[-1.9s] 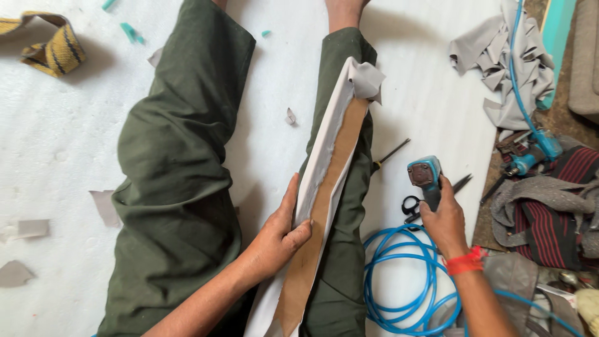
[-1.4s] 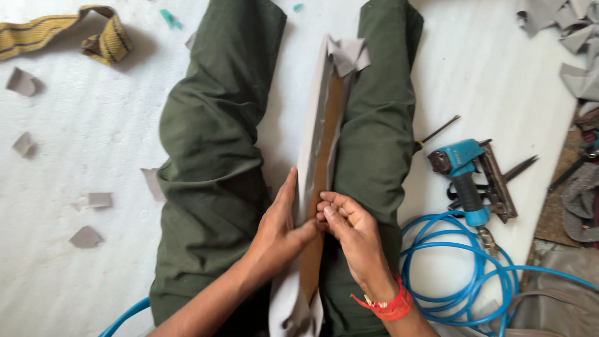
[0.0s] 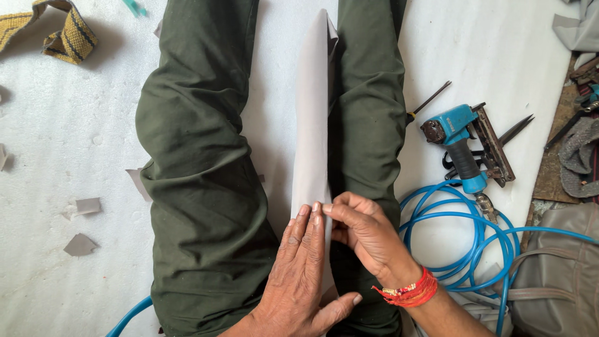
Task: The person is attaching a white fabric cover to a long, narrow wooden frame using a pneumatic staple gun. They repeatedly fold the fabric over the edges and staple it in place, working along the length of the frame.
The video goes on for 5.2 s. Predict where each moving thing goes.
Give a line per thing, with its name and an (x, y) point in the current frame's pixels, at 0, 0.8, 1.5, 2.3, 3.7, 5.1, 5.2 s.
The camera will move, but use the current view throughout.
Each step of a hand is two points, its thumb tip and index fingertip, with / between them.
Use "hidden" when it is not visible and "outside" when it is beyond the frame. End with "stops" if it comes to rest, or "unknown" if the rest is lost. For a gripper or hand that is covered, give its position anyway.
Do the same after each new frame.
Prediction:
left hand: (355, 297)/(314, 217) (352, 296)/(318, 219) (346, 301)/(329, 230) (335, 286)/(322, 227) (319, 224)/(287, 175) (324, 219)/(288, 168) (308, 180)/(276, 142)
right hand: (333, 205)/(333, 210) (339, 200)/(331, 201) (328, 198)/(330, 202) (331, 201)/(329, 207) (321, 203)/(313, 206) (330, 198)/(319, 201) (330, 198)/(320, 201)

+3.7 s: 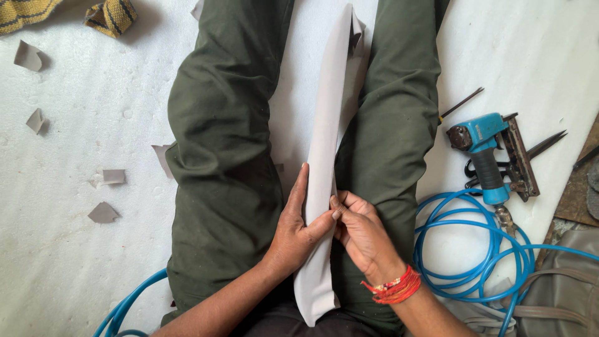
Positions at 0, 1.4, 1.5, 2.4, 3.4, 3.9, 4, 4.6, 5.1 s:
long wooden frame with white fabric cover: (323, 167) (327, 169) (326, 170) (322, 167) (383, 183) (391, 184) (392, 186) stops
blue pneumatic staple gun: (487, 150) (487, 150) (487, 150) (487, 150) (461, 138) (476, 245) (445, 255) (436, 267) (442, 244)
left hand: (333, 216)/(304, 167) (337, 212)/(306, 161) (325, 174)/(295, 135) (327, 204)/(300, 158) (357, 222)/(362, 172) (363, 229)/(367, 171) (364, 230)/(366, 173) (365, 234)/(365, 173) (360, 235)/(365, 178)
right hand: (334, 198)/(326, 200) (344, 193)/(332, 195) (344, 193)/(333, 196) (335, 193)/(323, 193) (449, 162)/(483, 125) (457, 274)/(469, 262) (437, 285)/(441, 256) (445, 298)/(444, 269) (439, 280)/(449, 254)

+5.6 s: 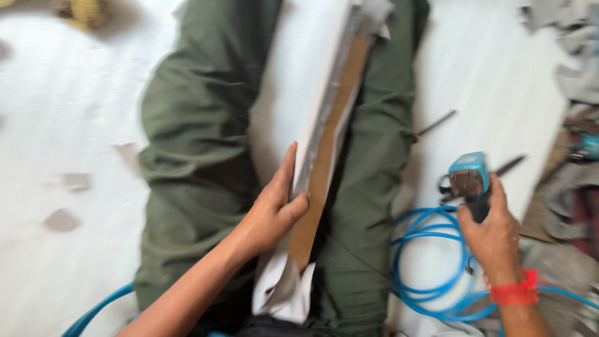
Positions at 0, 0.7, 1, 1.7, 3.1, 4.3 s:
long wooden frame with white fabric cover: (321, 159) (292, 164) (295, 163) (299, 162) (302, 161) (305, 175)
blue pneumatic staple gun: (470, 182) (441, 168) (441, 168) (441, 168) (441, 168) (430, 156)
left hand: (306, 201)/(293, 146) (271, 229)/(263, 191) (290, 243)/(277, 197) (281, 160)/(267, 131) (314, 132)/(279, 99) (289, 233)/(285, 189)
right hand: (461, 208)/(492, 180) (305, 224)/(291, 222) (302, 229)/(296, 231) (308, 220)/(301, 222) (304, 221)/(299, 226) (408, 178)/(439, 148)

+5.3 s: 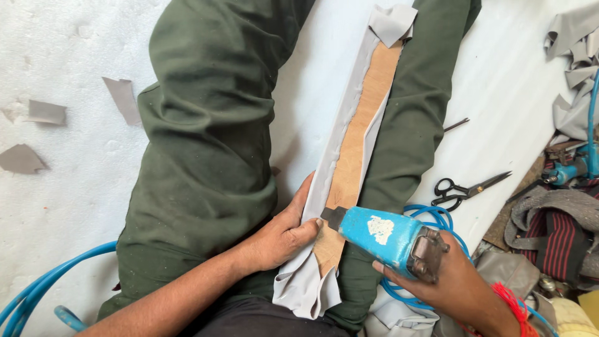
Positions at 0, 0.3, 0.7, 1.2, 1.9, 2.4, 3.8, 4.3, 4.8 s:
long wooden frame with white fabric cover: (346, 161) (347, 162) (352, 163) (344, 164) (349, 158) (350, 165) (345, 156) (350, 161) (358, 156)
blue pneumatic staple gun: (386, 239) (374, 242) (372, 242) (501, 194) (447, 194) (450, 198) (450, 198) (450, 198) (445, 182)
left hand: (317, 222)/(314, 174) (314, 229)/(316, 171) (315, 232)/(317, 174) (310, 220)/(326, 188) (313, 225)/(323, 182) (315, 222)/(326, 179) (316, 213)/(319, 180) (314, 225)/(324, 180) (325, 229)/(317, 171)
right hand: (382, 272)/(399, 235) (382, 273)/(393, 258) (384, 273)/(387, 250) (467, 214)/(483, 198) (434, 215)/(467, 200) (341, 245)/(342, 218) (337, 246)/(343, 230) (336, 254)/(344, 231) (418, 202)/(460, 179)

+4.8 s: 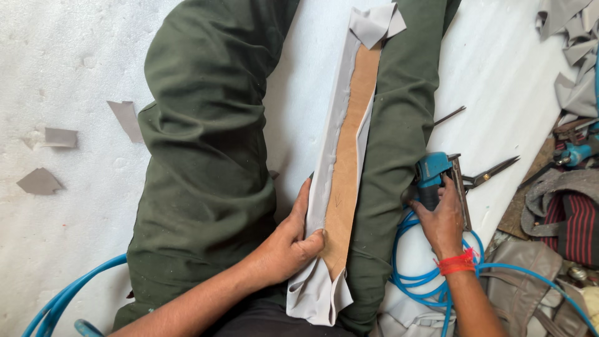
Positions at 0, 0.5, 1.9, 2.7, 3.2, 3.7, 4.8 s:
long wooden frame with white fabric cover: (343, 164) (344, 170) (342, 167) (333, 91) (328, 111) (330, 129) (336, 135)
blue pneumatic staple gun: (434, 180) (511, 208) (384, 217) (454, 174) (450, 164) stops
left hand: (319, 237)/(307, 182) (323, 241)/(302, 189) (323, 243)/(304, 187) (309, 155)/(300, 106) (304, 172)/(295, 127) (299, 170)/(307, 144) (334, 254)/(295, 168)
right hand: (411, 202)/(449, 176) (472, 225)/(478, 226) (387, 248)/(403, 217) (440, 192)/(472, 168) (299, 217)/(313, 190) (319, 253)/(326, 250) (334, 235)/(326, 238)

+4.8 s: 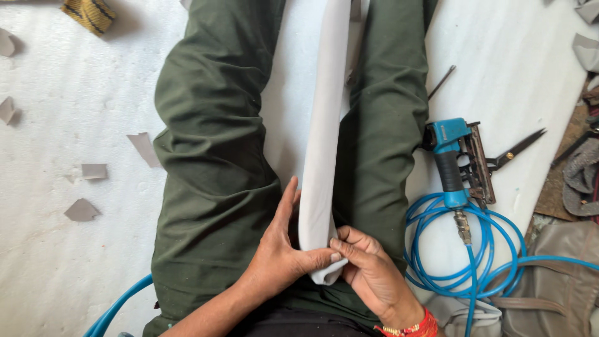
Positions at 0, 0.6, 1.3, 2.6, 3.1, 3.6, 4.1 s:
long wooden frame with white fabric cover: (324, 139) (311, 148) (313, 158) (310, 162) (310, 161) (309, 152) (313, 153)
left hand: (338, 257)/(291, 178) (326, 274)/(285, 195) (319, 161)/(282, 123) (326, 243)/(282, 165) (322, 211)/(275, 151) (330, 227)/(283, 159) (324, 211)/(279, 155)
right hand: (340, 237)/(333, 241) (326, 235)/(324, 243) (330, 234)/(329, 241) (326, 234)/(327, 239) (326, 235)/(325, 235) (324, 235)/(322, 240) (325, 244)/(324, 246)

